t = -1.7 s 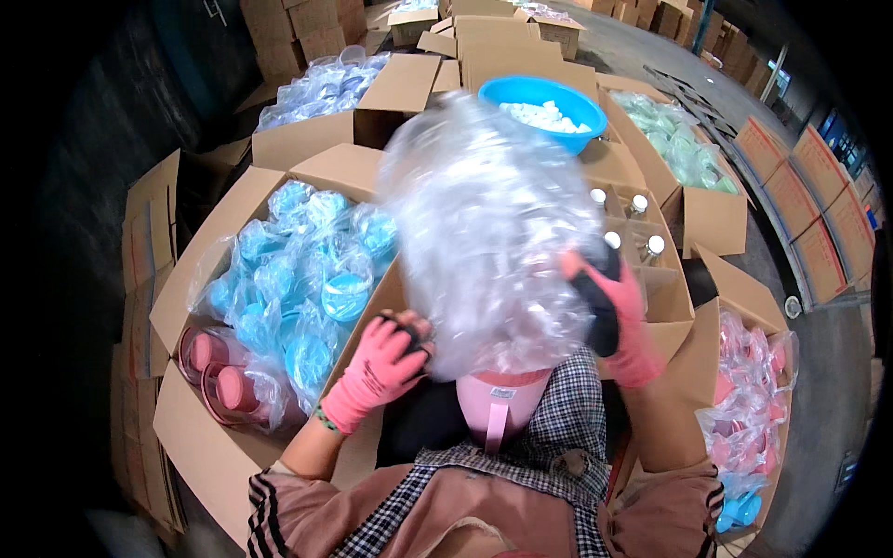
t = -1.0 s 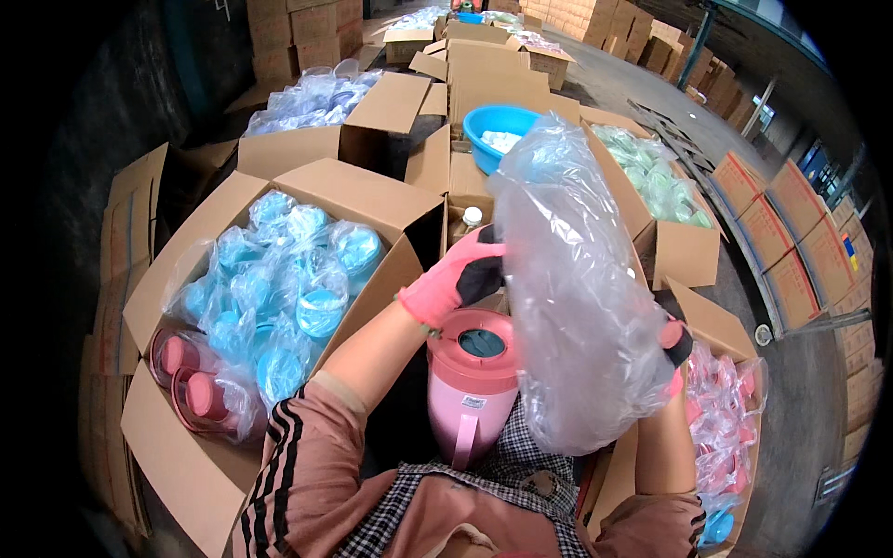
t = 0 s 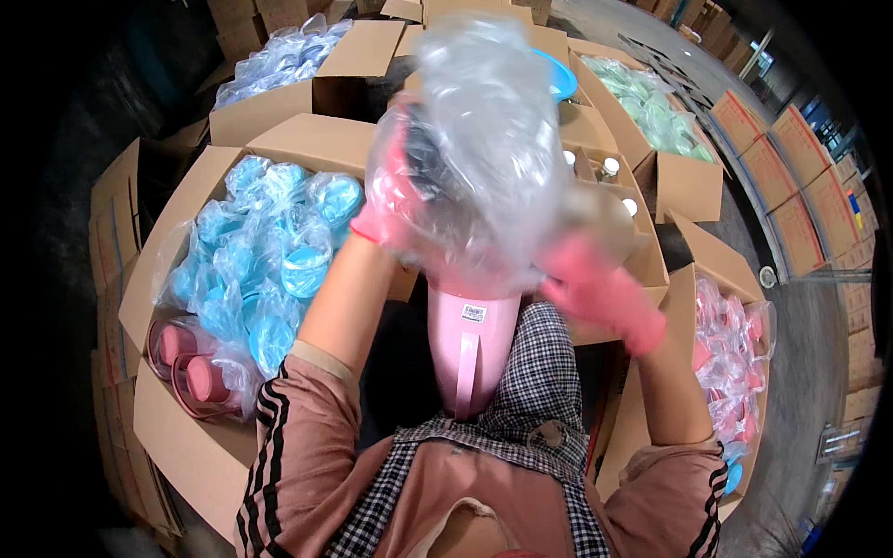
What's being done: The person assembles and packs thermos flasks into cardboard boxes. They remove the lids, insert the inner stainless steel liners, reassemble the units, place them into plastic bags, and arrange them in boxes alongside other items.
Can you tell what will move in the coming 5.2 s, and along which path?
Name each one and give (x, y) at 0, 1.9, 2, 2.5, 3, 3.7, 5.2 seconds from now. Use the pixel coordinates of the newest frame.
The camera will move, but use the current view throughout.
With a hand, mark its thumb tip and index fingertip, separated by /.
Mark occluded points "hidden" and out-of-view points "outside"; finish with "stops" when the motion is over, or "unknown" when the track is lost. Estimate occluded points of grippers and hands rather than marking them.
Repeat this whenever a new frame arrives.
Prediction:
pink thermos flask: (472, 324) (403, 296) (406, 297) (171, 425) (194, 434) (248, 413) (246, 401)
clear plastic bag: (474, 153) (397, 269) (401, 271) (155, 361) (199, 404) (255, 408) (251, 404)
light blue thermos flask: (276, 339) (276, 339) (276, 339) (276, 339) (276, 339) (276, 339) (137, 431)
clear plastic bag: (279, 333) (279, 333) (279, 333) (279, 333) (279, 333) (279, 333) (174, 373)
left hand: (431, 120)/(463, 116) (351, 376)/(344, 350) (351, 369)/(342, 340) (105, 376)/(104, 350) (127, 440)/(120, 401) (247, 428)/(234, 402) unknown
right hand: (548, 283)/(535, 259) (498, 434)/(500, 388) (503, 422)/(504, 382) (244, 508)/(254, 504) (232, 432)/(225, 445) (351, 366)/(344, 379) (414, 273)/(410, 230)

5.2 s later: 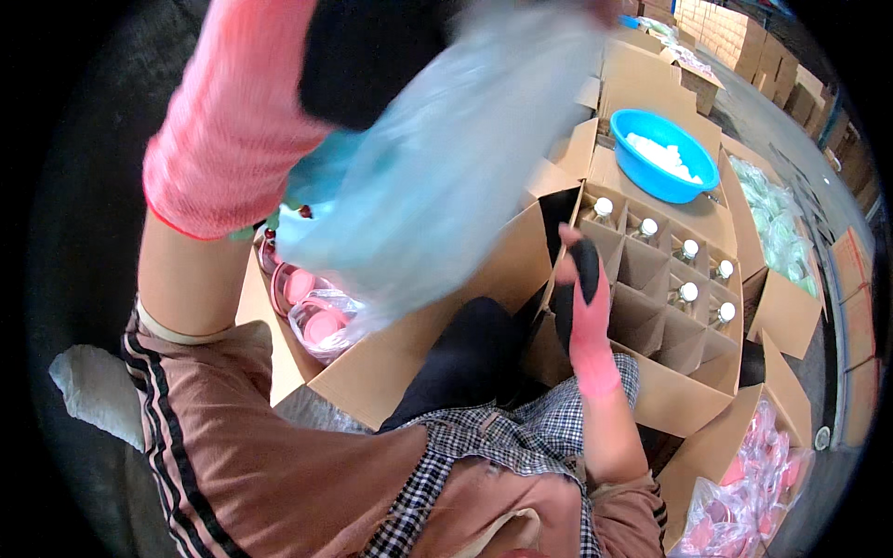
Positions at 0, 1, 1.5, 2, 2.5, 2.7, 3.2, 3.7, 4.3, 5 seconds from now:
light blue thermos flask: (426, 181) (499, 315) (543, 352) (534, 363) (546, 375) (558, 382) (594, 381) stops
clear plastic bag: (453, 181) (505, 330) (529, 418) (559, 422) (488, 386) (509, 392) (542, 393) (543, 394) (547, 397) (552, 390)
blue thermos cup lid: hidden (474, 245) (547, 296) (525, 304) (611, 387) (645, 399) (683, 443) (688, 426) (685, 434) (691, 395)
left hand: outside (428, 291)/(460, 284) (476, 382)/(496, 339) (544, 309)/(561, 311) (575, 325)/(595, 342) (601, 352)/(617, 355) (601, 346)/(601, 326) (589, 349)/(594, 328) (586, 350)/(597, 326) (568, 353)/(581, 326)
right hand: (545, 270)/(554, 239) (572, 375)/(568, 362) (586, 402)/(587, 381) (660, 410)/(672, 354) (611, 460)/(675, 359) (624, 478)/(713, 393) (674, 467)/(706, 446) (679, 443)/(728, 396) (721, 425)/(728, 443) (651, 414)/(687, 398)

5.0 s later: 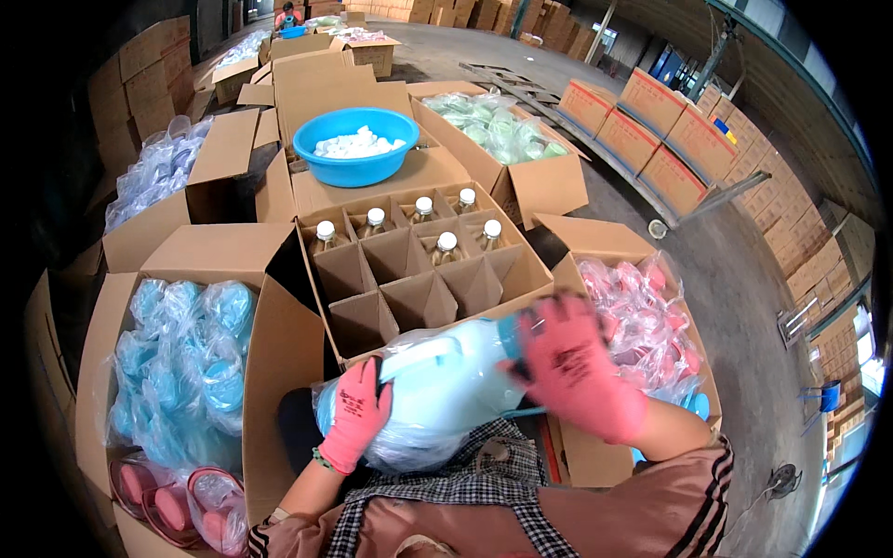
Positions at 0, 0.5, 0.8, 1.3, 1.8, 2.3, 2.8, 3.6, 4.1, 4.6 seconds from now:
light blue thermos flask: (430, 388) (469, 390) (405, 279) (361, 358) (376, 369) (376, 388) (383, 385) (393, 390) stops
clear plastic bag: (405, 425) (382, 413) (384, 406) hidden hidden hidden hidden hidden hidden hidden
blue thermos base with black center: (329, 410) (355, 402) (285, 220) (331, 288) (360, 308) (360, 324) (350, 307) (327, 254) (340, 241) (326, 259)
blue thermos cup lid: (516, 339) (621, 345) (568, 377) hidden hidden hidden hidden hidden hidden hidden
left hand: (389, 386)/(379, 357) (354, 443)/(348, 410) (399, 469)/(401, 462) (379, 459)/(337, 420) (391, 454)/(377, 436) (302, 333)/(296, 315) (376, 354)/(357, 314) (335, 321)/(318, 294) (339, 296)/(317, 275) (311, 286)/(317, 279)
right hand: (497, 380)/(516, 343) (497, 370)/(487, 345) (503, 298)/(519, 248) (429, 429)/(434, 419) (415, 450)/(413, 431) (417, 299)/(411, 294) (399, 298)/(398, 287) (339, 301)/(345, 237) (361, 223)/(344, 243) (444, 247)/(456, 237)

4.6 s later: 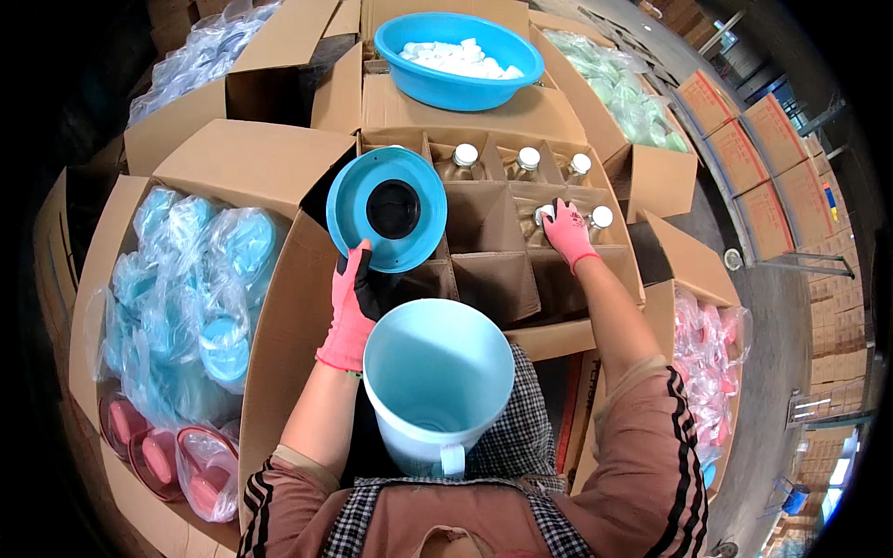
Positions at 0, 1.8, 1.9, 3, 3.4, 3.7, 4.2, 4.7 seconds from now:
light blue thermos flask: (437, 391) (437, 391) (437, 391) (430, 404) (429, 409) (427, 407) (423, 407) (434, 402)
blue thermos base with black center: (388, 209) (282, 404) (279, 401) (450, 354) (455, 371) (455, 369) (448, 375) (453, 379)
shiny steel thermos liner: (541, 223) (436, 327) (433, 332) hidden hidden hidden hidden hidden
left hand: (359, 248)/(369, 231) (294, 369)/(348, 353) (296, 370)/(346, 354) (392, 383)/(390, 315) (416, 446)/(413, 373) (412, 446)/(415, 396) (417, 458)/(425, 407) (444, 472)/(439, 420)
right hand: (537, 215)/(554, 207) (478, 320)/(526, 227) (475, 333)/(511, 242) (517, 323)/(487, 300) (496, 433)/(502, 363) (496, 435)/(505, 383) (492, 436)/(494, 390) (511, 393)/(510, 337)

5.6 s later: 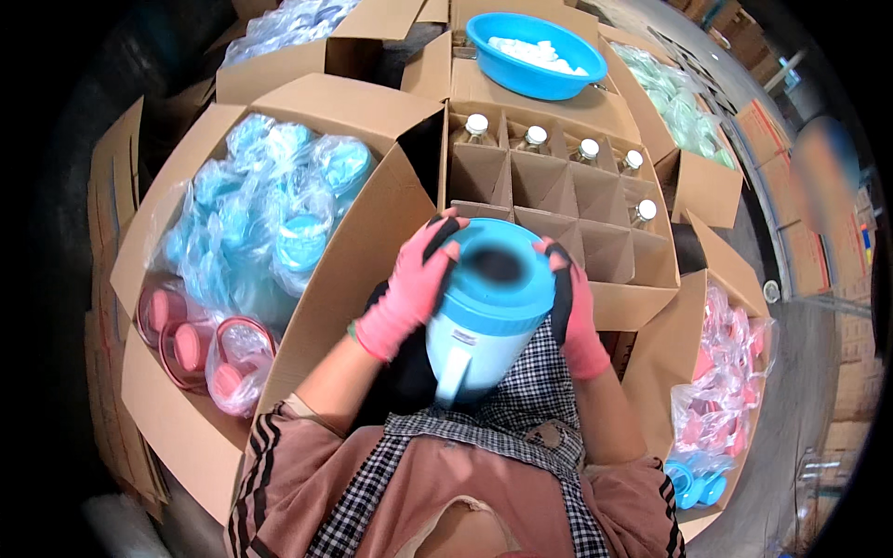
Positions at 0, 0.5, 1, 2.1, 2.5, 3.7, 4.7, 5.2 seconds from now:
light blue thermos flask: (481, 324) (481, 338) (472, 339) (486, 331) (528, 329) (652, 359) (665, 343) (624, 352)
blue thermos base with black center: (494, 269) (520, 301) (509, 297) (519, 290) (595, 280) (769, 332) (797, 346) (727, 352)
blue thermos cup lid: hidden hidden hidden hidden (452, 336) (467, 306) (508, 334) (508, 348)
left hand: (460, 247)/(467, 223) (481, 240)/(500, 248) (479, 231)/(498, 245) (469, 229)/(481, 251) (457, 269)/(451, 272) (438, 297)/(437, 285) (483, 312)/(520, 320) (482, 336)/(496, 308)
right hand: (550, 255)/(534, 248) (545, 300)/(535, 294) (533, 293)/(514, 282) (486, 409)/(488, 398) (534, 396)/(525, 404) (727, 416)/(699, 430) (733, 414)/(703, 430) (704, 387)/(687, 405)

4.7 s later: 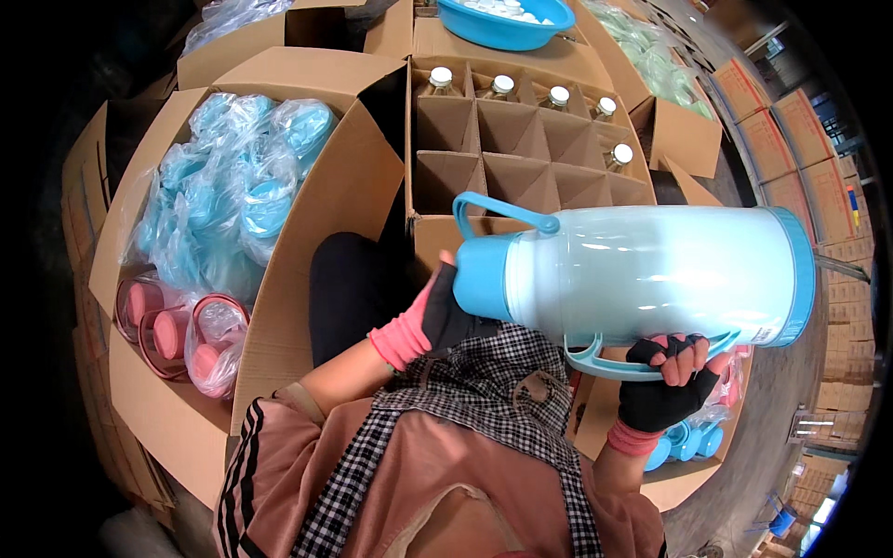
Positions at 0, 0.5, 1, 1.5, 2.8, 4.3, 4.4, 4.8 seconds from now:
light blue thermos flask: (653, 279) (609, 291) (612, 294) (623, 291) (452, 261) (459, 274) stops
clear plastic bag: hidden hidden hidden hidden (257, 107) (480, 103) (459, 148) (464, 204)
blue thermos base with black center: (795, 276) (719, 287) (709, 283) (729, 274) (459, 216) stops
blue thermos cup lid: (484, 276) (486, 290) (509, 301) (507, 301) hidden hidden hidden hidden
left hand: (457, 255)/(497, 263) (457, 280)/(471, 252) (479, 337)/(475, 256) (490, 351)/(485, 259) (162, 231)/(180, 186) (361, 127)/(366, 118) (404, 182)/(388, 163) (419, 304)/(406, 266)
right hand: (732, 353)/(701, 370) (698, 328)/(681, 347) (687, 326)/(683, 341) (705, 317)/(692, 336) (446, 342)/(445, 333) (530, 196)/(530, 184) (537, 219)/(529, 212) (519, 263)/(520, 255)

